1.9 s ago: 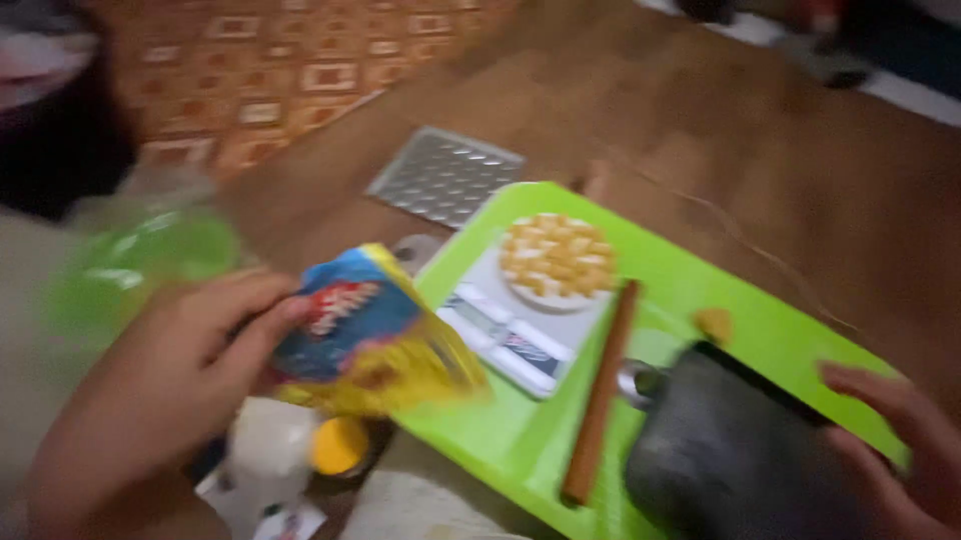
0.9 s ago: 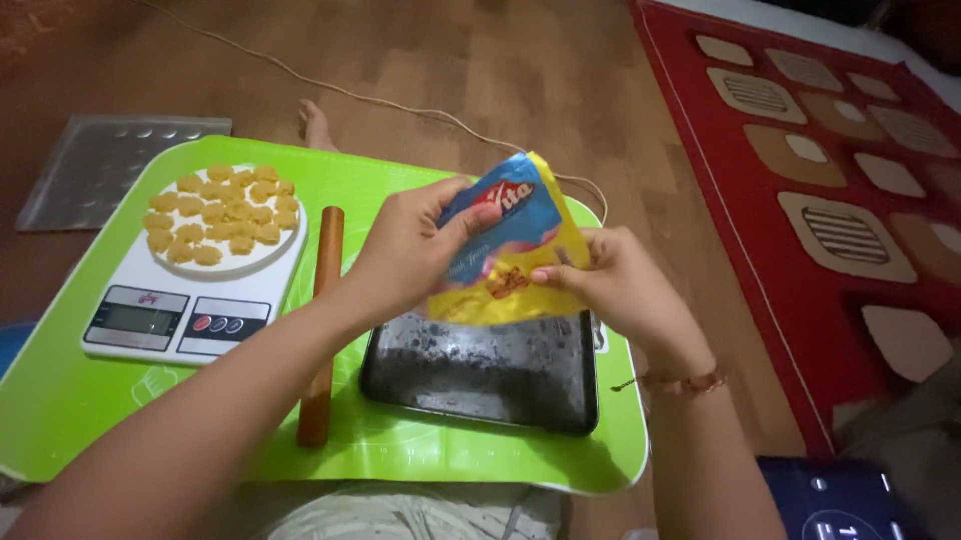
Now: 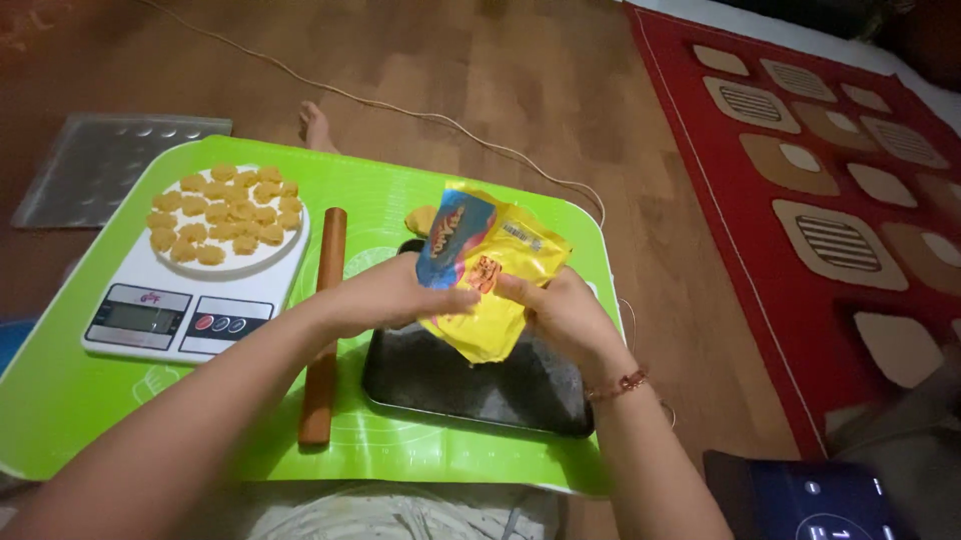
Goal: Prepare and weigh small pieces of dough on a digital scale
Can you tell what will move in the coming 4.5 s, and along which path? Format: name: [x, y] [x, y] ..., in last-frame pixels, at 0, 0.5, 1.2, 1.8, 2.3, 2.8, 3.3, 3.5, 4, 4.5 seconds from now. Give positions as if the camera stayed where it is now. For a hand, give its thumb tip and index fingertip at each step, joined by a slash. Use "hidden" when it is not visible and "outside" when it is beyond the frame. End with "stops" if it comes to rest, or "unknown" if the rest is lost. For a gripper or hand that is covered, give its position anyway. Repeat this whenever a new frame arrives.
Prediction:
yellow and blue margarine packet: [488, 270] [490, 285] [507, 317] [506, 306] stops
left hand: [477, 292]/[451, 299] [467, 327]/[466, 295] [468, 324]/[474, 310] [472, 321]/[473, 314] [482, 322]/[474, 315] [480, 337]/[475, 314] [469, 348]/[474, 308] [470, 349]/[475, 311] [497, 302]/[472, 314] [474, 312]/[477, 303]
right hand: [464, 273]/[479, 266] [465, 316]/[489, 286] [498, 342]/[503, 320] [483, 344]/[497, 312] [481, 349]/[495, 315] [480, 348]/[499, 321] [482, 344]/[499, 320] [482, 344]/[497, 323] [485, 302]/[502, 298] [498, 321]/[509, 313]

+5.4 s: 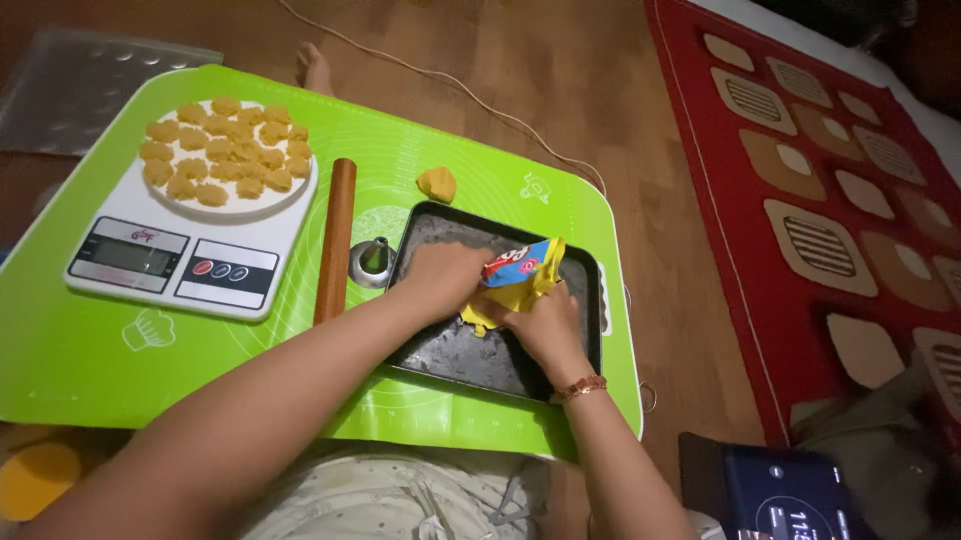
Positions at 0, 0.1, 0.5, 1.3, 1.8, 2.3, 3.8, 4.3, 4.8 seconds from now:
left hand: [476, 268]/[488, 269] [476, 268]/[487, 270] [475, 265]/[486, 271] [471, 277]/[476, 264] [466, 286]/[470, 263] [471, 289]/[470, 262] [473, 288]/[471, 262] [474, 300]/[472, 258] [473, 291]/[479, 255]
right hand: [475, 307]/[514, 271] [478, 310]/[515, 273] [474, 314]/[512, 268] [501, 275]/[515, 280] [513, 265]/[522, 269] [513, 285]/[536, 271] [507, 299]/[521, 299] [511, 309]/[519, 303] [479, 306]/[508, 277]

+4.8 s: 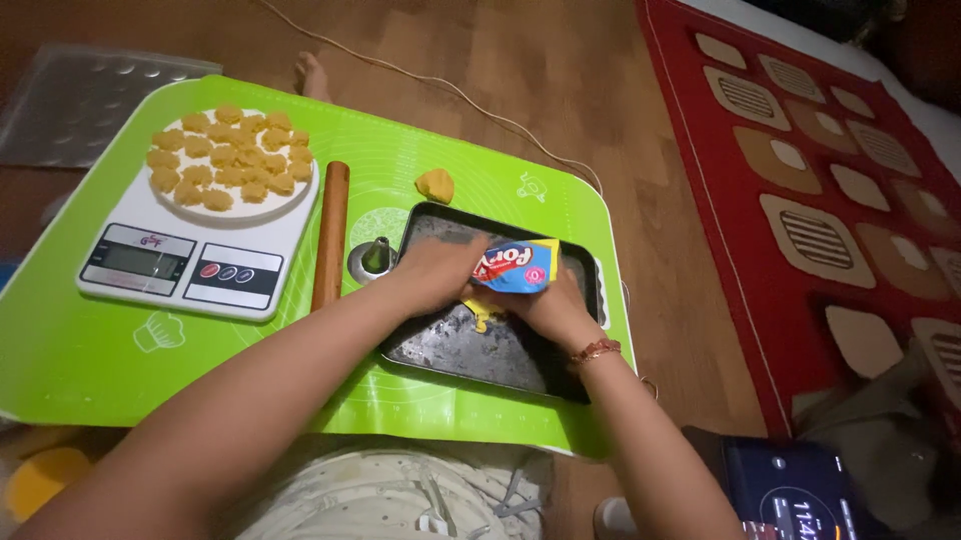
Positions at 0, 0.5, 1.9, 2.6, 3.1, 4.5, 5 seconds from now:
yellow and blue margarine packet: [512, 272] [507, 261] [490, 239] [523, 226] [526, 236] [531, 230] [520, 237]
left hand: [471, 290]/[476, 255] [472, 280]/[479, 250] [474, 226]/[465, 213] [492, 198]/[496, 207] [496, 192]/[501, 199] [490, 185]/[510, 189] [487, 193]/[508, 197]
right hand: [477, 304]/[505, 275] [470, 304]/[501, 264] [501, 257]/[496, 254] [493, 261]/[468, 234] [496, 278]/[471, 258] [527, 302]/[493, 278] [536, 280]/[535, 241]

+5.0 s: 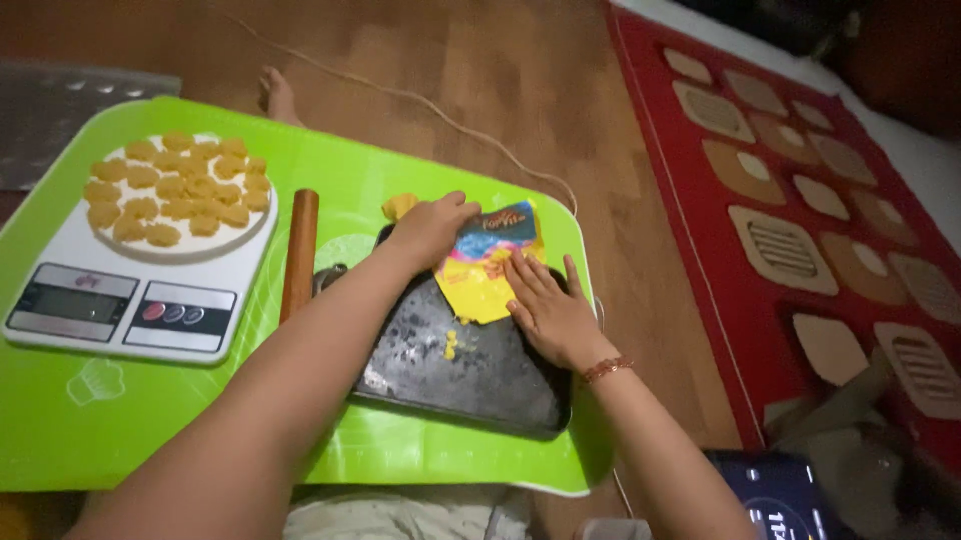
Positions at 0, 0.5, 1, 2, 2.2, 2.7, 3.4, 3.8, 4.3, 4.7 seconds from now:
yellow and blue margarine packet: [490, 261] [492, 261] [504, 254] [504, 253] [496, 254] [492, 257] [495, 249] [497, 246] [500, 244] [504, 235]
left hand: [455, 217]/[476, 220] [460, 215]/[474, 220] [477, 205]/[493, 207] [483, 207]/[484, 216] [484, 210]/[487, 216] [484, 213]/[486, 220] [485, 206]/[492, 208] [485, 202]/[482, 213] [482, 198]/[486, 207] [475, 189]/[486, 194]
right hand: [506, 306]/[505, 265] [499, 317]/[492, 281] [493, 324]/[499, 282] [479, 330]/[470, 295] [487, 293]/[495, 247] [489, 294]/[477, 263] [487, 305]/[463, 280] [487, 312]/[459, 286] stops

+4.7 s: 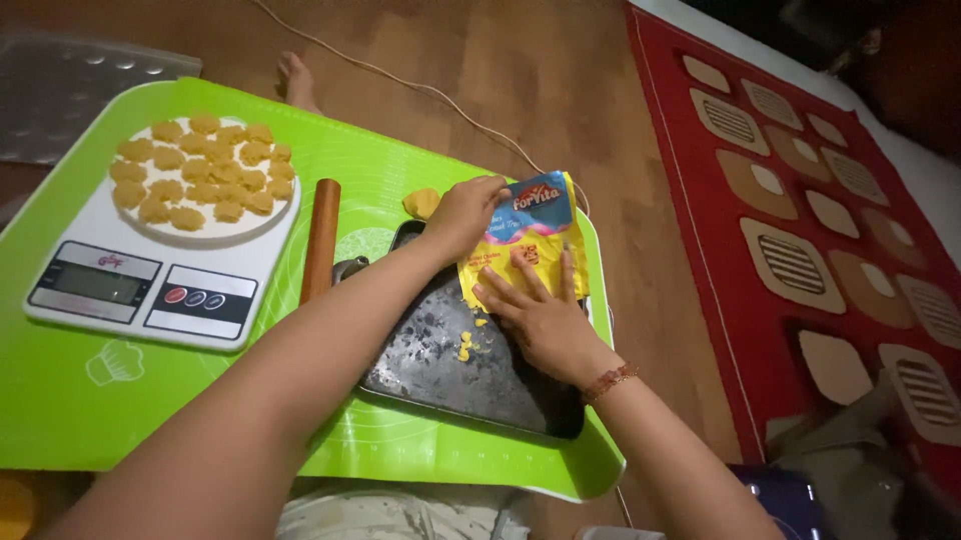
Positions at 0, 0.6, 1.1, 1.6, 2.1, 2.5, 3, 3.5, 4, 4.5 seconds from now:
yellow and blue margarine packet: [526, 241] [539, 242] [358, 184] [376, 300] [443, 342] [453, 362] [441, 386] [428, 376] [419, 402] [428, 407]
left hand: [499, 193]/[508, 199] [501, 193]/[522, 181] [337, 234]/[343, 214] [341, 392]/[357, 372] [439, 450]/[431, 392] [442, 441]/[440, 438] [411, 444]/[386, 343] [381, 383]/[388, 378] [364, 396]/[352, 285] [371, 379]/[346, 402]
right hand: [506, 321]/[477, 296] [515, 307]/[509, 294] [570, 377]/[577, 341] [421, 372]/[415, 390] [442, 426]/[497, 358] [478, 411]/[489, 434] [485, 426]/[510, 389] [490, 386]/[500, 403] [467, 414]/[477, 399] [471, 394]/[489, 394]

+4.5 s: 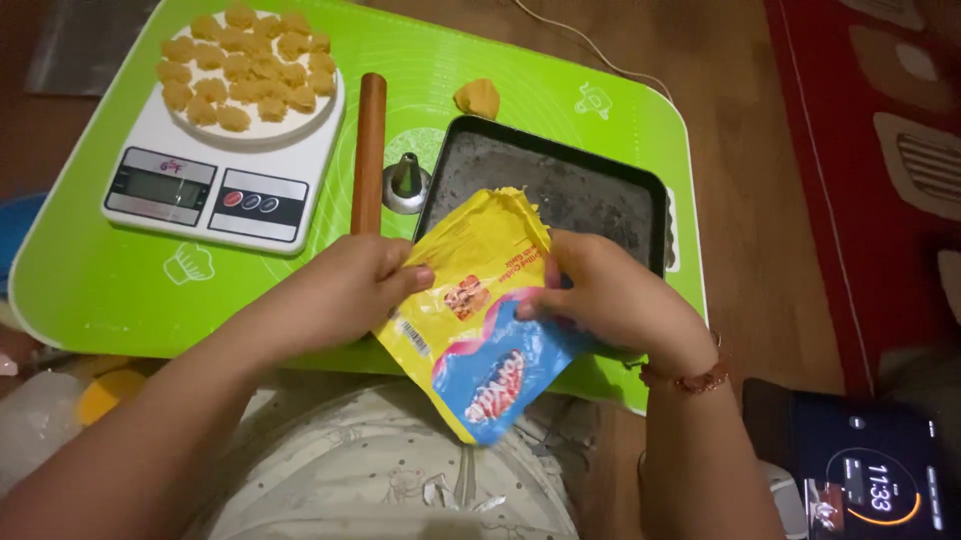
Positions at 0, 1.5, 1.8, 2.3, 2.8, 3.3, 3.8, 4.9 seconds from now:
yellow and blue margarine packet: [480, 310] [402, 272] [410, 256] [423, 264] [438, 238] [452, 238] [432, 214] [400, 189]
left hand: [419, 279]/[396, 303] [447, 230]/[453, 193] [460, 201]/[457, 191] [489, 213]/[468, 215] [483, 224]/[470, 211] [508, 216]/[483, 207] [515, 215]/[518, 201] [498, 245]/[497, 214]
right hand: [527, 298]/[547, 299] [469, 233]/[455, 230] [478, 209]/[466, 200] [475, 203]/[464, 190] [473, 206]/[465, 190] [465, 252]/[440, 235] [465, 246]/[437, 226] [434, 247]/[436, 230]

